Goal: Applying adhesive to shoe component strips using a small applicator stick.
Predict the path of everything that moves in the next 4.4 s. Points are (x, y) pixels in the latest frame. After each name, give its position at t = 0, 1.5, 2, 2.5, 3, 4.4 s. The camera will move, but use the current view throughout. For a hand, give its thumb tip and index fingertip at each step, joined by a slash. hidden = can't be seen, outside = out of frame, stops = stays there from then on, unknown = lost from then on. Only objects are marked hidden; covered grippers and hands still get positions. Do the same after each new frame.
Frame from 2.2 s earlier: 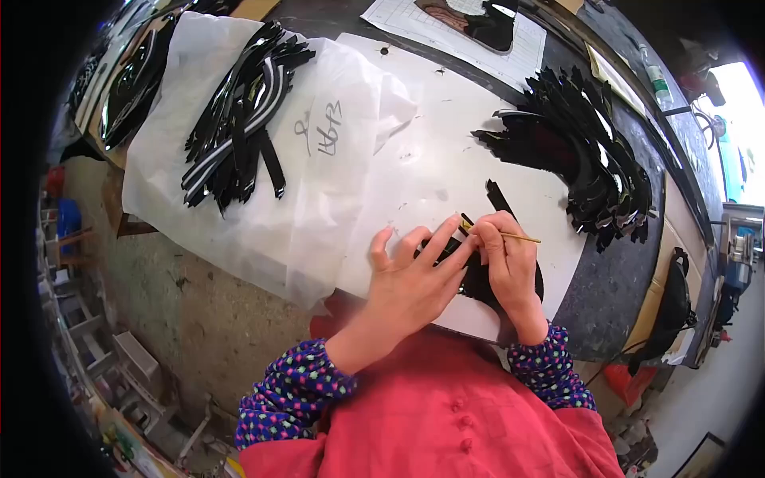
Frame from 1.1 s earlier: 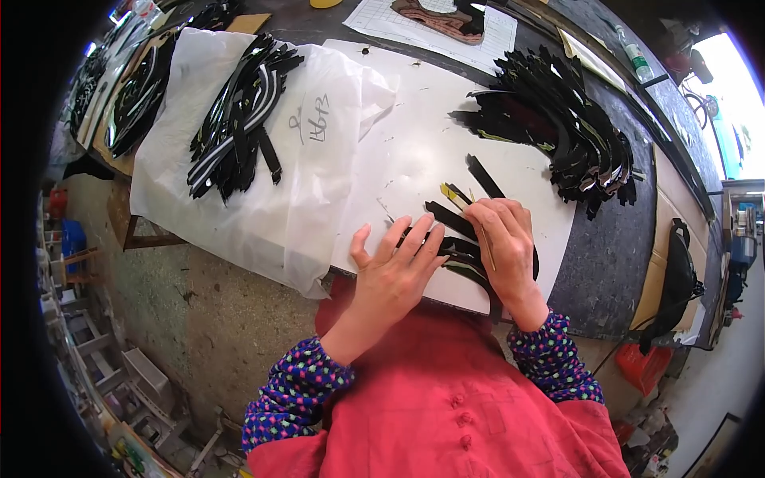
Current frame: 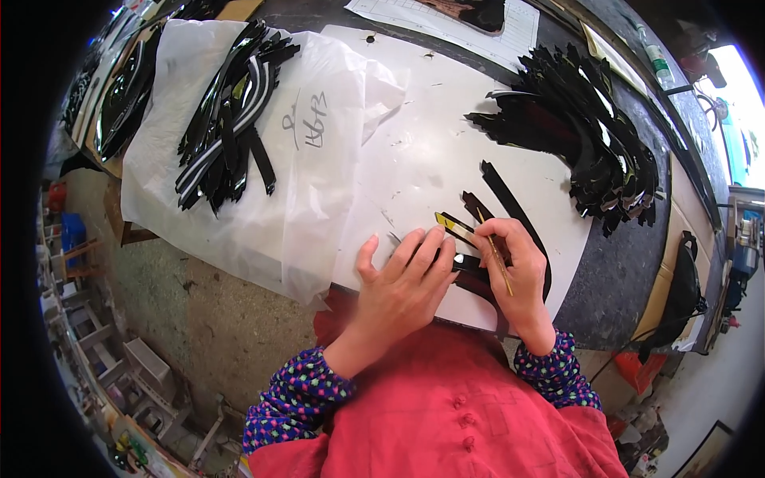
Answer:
thin wooden applicator stick: (496, 253) (504, 267) (506, 234) (502, 231) (495, 251) (514, 252)
white strip with yellow tip: (455, 228) (462, 232) (453, 223) (455, 222) (454, 225) (479, 202)
glossy black curved strip: (461, 227) (472, 232) (457, 222) (456, 220) (465, 227) (476, 217)
left hand: (444, 272)/(446, 244) (440, 269)/(456, 231) (445, 267)/(458, 232) (446, 265)/(457, 233) (446, 265)/(457, 229) (435, 267)/(438, 238)
right hand: (478, 239)/(482, 230) (491, 245)/(495, 237) (466, 222)/(459, 220) (468, 221)/(462, 221) (475, 235)/(478, 226) (502, 231)/(505, 222)

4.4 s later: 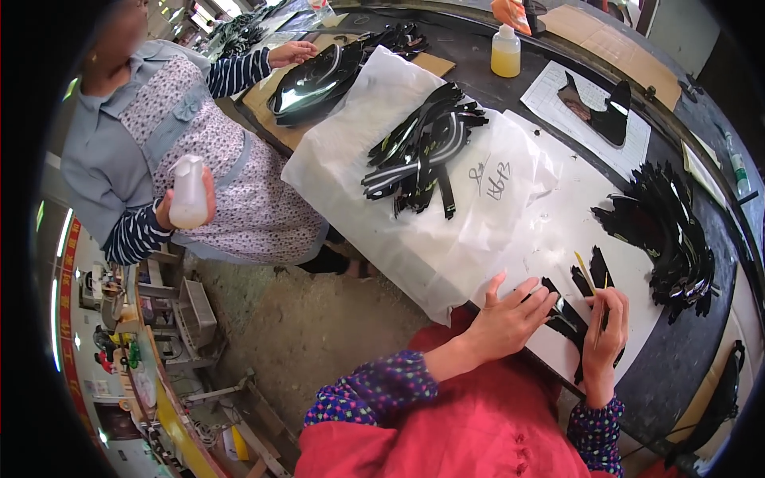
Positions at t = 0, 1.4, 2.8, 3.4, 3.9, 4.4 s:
thin wooden applicator stick: (600, 317) (579, 332) (575, 327) (583, 327) (582, 295) (583, 297)
white strip with yellow tip: (586, 274) (557, 293) (555, 293) (559, 296) (552, 283) (552, 284)
glossy black curved strip: (568, 312) (560, 293) (560, 292) (563, 294) (553, 282) (554, 283)
right hand: (596, 300)/(600, 292) (571, 313)/(575, 305) (571, 316)/(574, 305) (577, 317)/(581, 306) (561, 284)/(556, 282) (563, 282)/(558, 283)

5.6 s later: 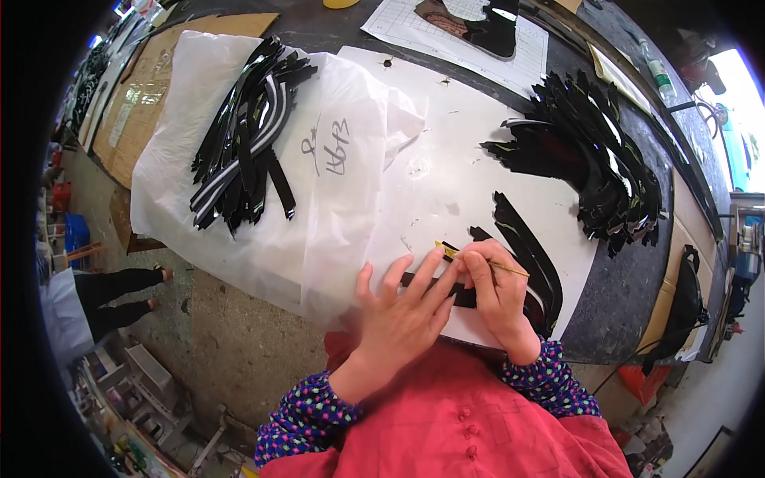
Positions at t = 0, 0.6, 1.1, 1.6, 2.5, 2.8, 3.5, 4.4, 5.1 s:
thin wooden applicator stick: (502, 268) (501, 295) (501, 295) (502, 297) (498, 297) (499, 298) (497, 298) (509, 258) (501, 258)
right hand: (466, 253)/(460, 253) (484, 277)/(484, 265) (487, 279)/(484, 265) (490, 282)/(484, 267) (486, 286)/(480, 266) (484, 286)/(480, 268) (484, 283)/(482, 269) (472, 252)/(464, 250) (467, 251)/(463, 249)

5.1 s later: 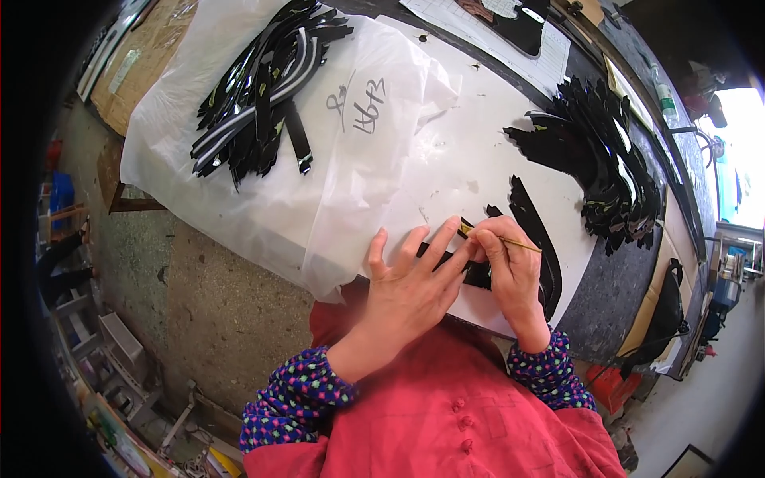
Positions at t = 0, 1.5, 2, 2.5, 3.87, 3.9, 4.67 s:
thin wooden applicator stick: (512, 241) (514, 256) (525, 287) (509, 263) (505, 249) stops
white strip with yellow tip: (466, 229) (477, 223) (494, 249) (475, 220) (468, 215) (468, 215) (460, 219)
glossy black curved strip: (469, 226) (487, 243) stops
glossy black curved strip: (476, 275) (469, 268) (463, 261) hidden hidden hidden hidden
left hand: (451, 270)/(464, 243) (418, 271)/(433, 247) (430, 275)/(433, 258) (452, 274)/(459, 247) (453, 256)/(452, 229) stops
right hand: (479, 231)/(475, 229) (497, 240)/(500, 231) (516, 267)/(514, 260) (493, 239)/(491, 234) (485, 233)/(489, 223) stops

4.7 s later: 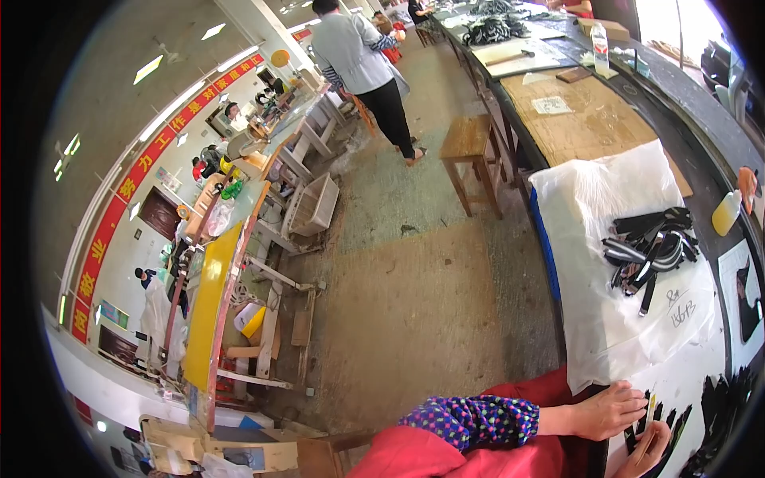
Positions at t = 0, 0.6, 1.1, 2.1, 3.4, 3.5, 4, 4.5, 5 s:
thin wooden applicator stick: (651, 442) (651, 439) (644, 460) (630, 447) (626, 455) (626, 455) (624, 455) (623, 454) (656, 437)
white strip with yellow tip: (650, 409) (649, 405) (654, 423) (631, 413) (631, 417) (631, 417) (631, 419) (631, 417) (639, 407)
left hand: (624, 425)/(641, 410) (623, 422)/(640, 406) (619, 430)/(640, 415) (607, 428)/(622, 414) (604, 425)/(629, 412) (603, 424)/(632, 412) (606, 424)/(631, 413) stops
right hand: (650, 425)/(655, 421) (649, 421)/(653, 417) (651, 438)/(654, 433) (631, 431)/(638, 424) (629, 442)/(638, 436) (628, 442)/(638, 436) (626, 443)/(636, 437) (625, 442)/(637, 435) (650, 417)/(647, 413)

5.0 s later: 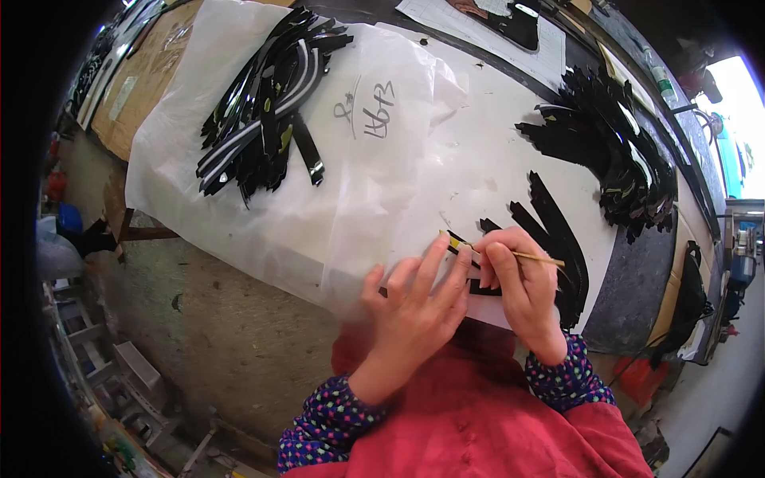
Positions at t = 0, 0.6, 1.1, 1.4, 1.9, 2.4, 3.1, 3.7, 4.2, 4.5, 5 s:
thin wooden applicator stick: (528, 257) (511, 253) (525, 272) (513, 275) (514, 305) (522, 308) (518, 303) (516, 303) (513, 304) (520, 306) (521, 288)
white strip with yellow tip: (460, 246) (460, 243) (467, 247) (470, 236) (478, 275) (473, 286) (472, 284) (471, 282) (467, 282) (470, 282) (463, 278)
glossy black curved strip: (463, 241) (462, 239) (479, 264) (477, 256) (477, 256) (477, 256) (477, 256) (477, 256) (477, 256) (486, 250) (495, 240)
glossy black curved strip: (483, 288) (483, 288) (483, 288) (485, 287) (474, 282) (477, 280) (475, 278) (474, 277) (472, 277) (475, 276) (468, 273)
left hand: (454, 286)/(462, 253) (455, 286)/(464, 258) (457, 282)/(464, 249) (452, 284)/(456, 249) (440, 313)/(457, 290) (439, 323)/(455, 296) (444, 320)/(456, 296) (446, 320)/(456, 297) (441, 321)/(464, 290) (445, 319)/(466, 288) (452, 313)/(467, 286)
right hand: (490, 248)/(480, 246) (472, 246)/(467, 244) (497, 256)/(499, 247) (498, 260)/(502, 251) (508, 300)/(504, 293) (502, 299)/(503, 293) (498, 295)/(498, 289) (498, 295)/(495, 287) (501, 297)/(493, 287) (506, 296)/(500, 289) (483, 285)/(474, 281)

